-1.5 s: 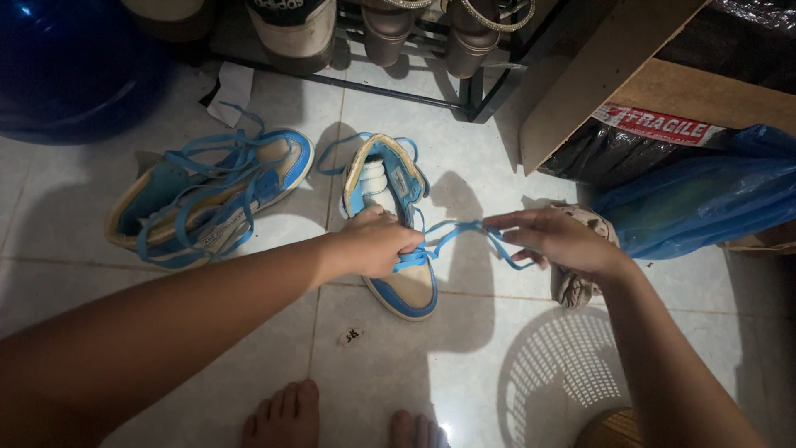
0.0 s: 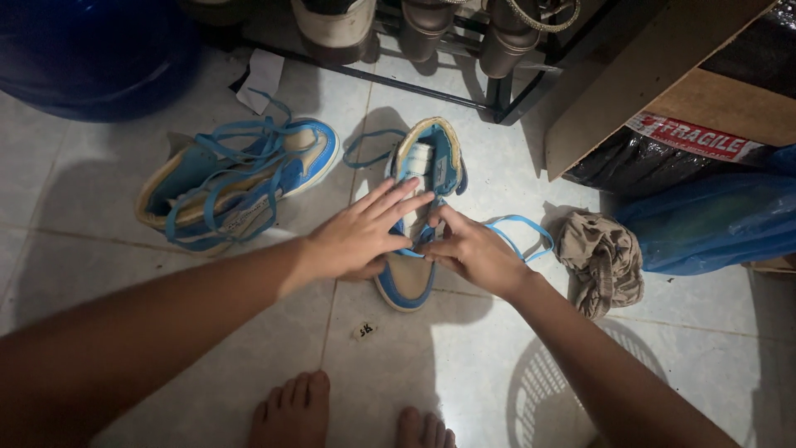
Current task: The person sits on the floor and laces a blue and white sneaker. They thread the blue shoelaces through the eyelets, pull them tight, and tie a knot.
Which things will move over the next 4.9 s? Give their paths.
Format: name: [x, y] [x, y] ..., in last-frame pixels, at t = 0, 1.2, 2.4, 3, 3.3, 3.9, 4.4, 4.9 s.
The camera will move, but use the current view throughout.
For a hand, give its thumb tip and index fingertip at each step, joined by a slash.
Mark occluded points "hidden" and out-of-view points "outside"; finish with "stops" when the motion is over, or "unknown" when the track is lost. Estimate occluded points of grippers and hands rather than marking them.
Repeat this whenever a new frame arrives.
blue and white sneaker: [417, 217] [408, 217] [407, 212] [405, 215] stops
blue shoelace: [429, 243] [413, 251] [418, 246] [417, 246] [414, 242] [443, 223] [450, 232] [441, 244]
left hand: [380, 259]/[395, 248] [386, 254]/[387, 255] [387, 236]/[408, 231] [378, 232]/[396, 231] [377, 240]/[396, 230] [387, 242]/[401, 232] stops
right hand: [431, 265]/[420, 253] [415, 258]/[406, 249] [428, 253]/[429, 239] [415, 247]/[418, 224] [410, 245]/[415, 221] [452, 218]/[452, 231] [465, 235]/[464, 232] [447, 253]/[443, 250]

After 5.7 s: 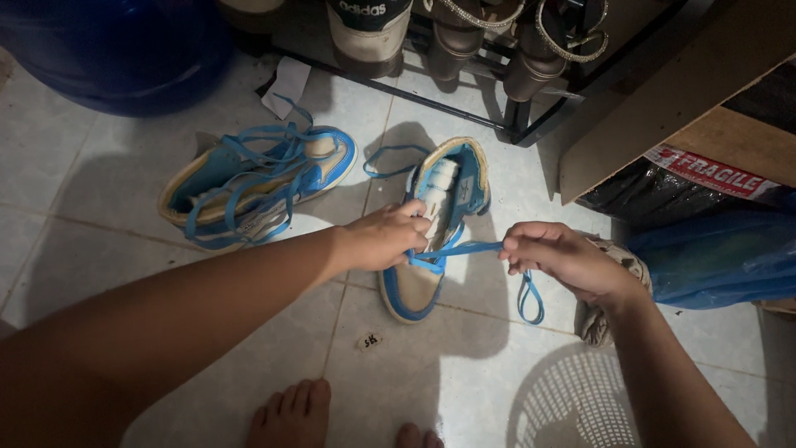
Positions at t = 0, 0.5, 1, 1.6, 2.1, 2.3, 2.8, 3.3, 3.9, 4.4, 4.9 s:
blue shoelace: [479, 248] [486, 245] [457, 232] [461, 227] [490, 208] [511, 188] [536, 210] [542, 244] [602, 241] [579, 203] [536, 201]
left hand: [402, 263]/[422, 251] [435, 267]/[446, 251] [479, 207]/[472, 212] [477, 210]/[477, 212] [491, 186]/[496, 195] [509, 174]/[519, 181] [558, 150]/[576, 156] [552, 127]/[571, 132] [564, 216]/[568, 168] [542, 223]/[533, 224] [433, 217]/[428, 217]
right hand: [510, 247]/[502, 256] [520, 243]/[514, 255] [478, 238]/[475, 252] [471, 236]/[462, 241] [541, 193]/[515, 182] [534, 198]/[510, 185] [707, 126]/[658, 113] outside/[750, 123] outside [718, 155]/[724, 116] outside

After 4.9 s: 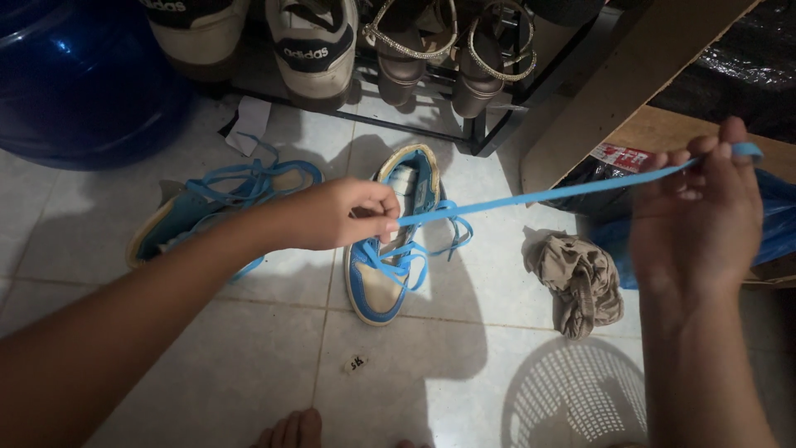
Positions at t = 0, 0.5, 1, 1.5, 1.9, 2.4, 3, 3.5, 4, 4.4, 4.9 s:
blue and white sneaker: [392, 234] [392, 234] [392, 234] [392, 234] [392, 234] [392, 234] [392, 234] [392, 234] [390, 232] [389, 233] [365, 244]
blue shoelace: [485, 207] [480, 221] [474, 211] [439, 118] [419, 170] [416, 187] [424, 247] [451, 245] [460, 228] [466, 237] [464, 226]
left hand: [392, 232]/[388, 233] [368, 241]/[365, 239] [362, 224]/[358, 222] [357, 87]/[357, 79] [363, 60]/[364, 46] [379, 63]/[378, 61] [514, 183]/[512, 177] [505, 220]/[497, 206] [395, 256]/[390, 242] [405, 264]/[402, 253] [466, 166]/[468, 180]
right hand: [731, 151]/[732, 129] [789, 181]/[774, 179] outside/[783, 200] [794, 167]/[759, 188] [523, 247]/[514, 246] [532, 215]/[516, 225] [478, 224]/[456, 235] [470, 232]/[464, 215] [527, 181]/[510, 196] [542, 181]/[522, 202] [575, 167]/[550, 184]

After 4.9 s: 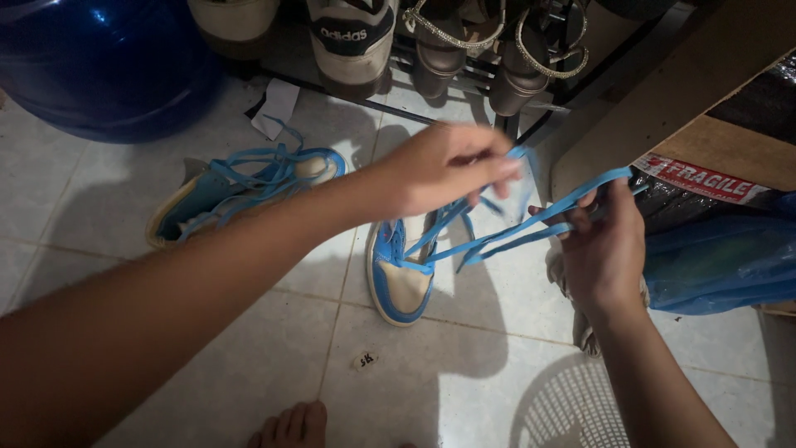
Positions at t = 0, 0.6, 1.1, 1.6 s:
blue shoelace: [498, 230] [481, 240] [583, 270] [535, 234]
left hand: [509, 168]/[508, 183] outside [344, 422]/[332, 397] [323, 433]/[314, 417]
right hand: [621, 178]/[592, 193] [665, 134]/[602, 120] unknown

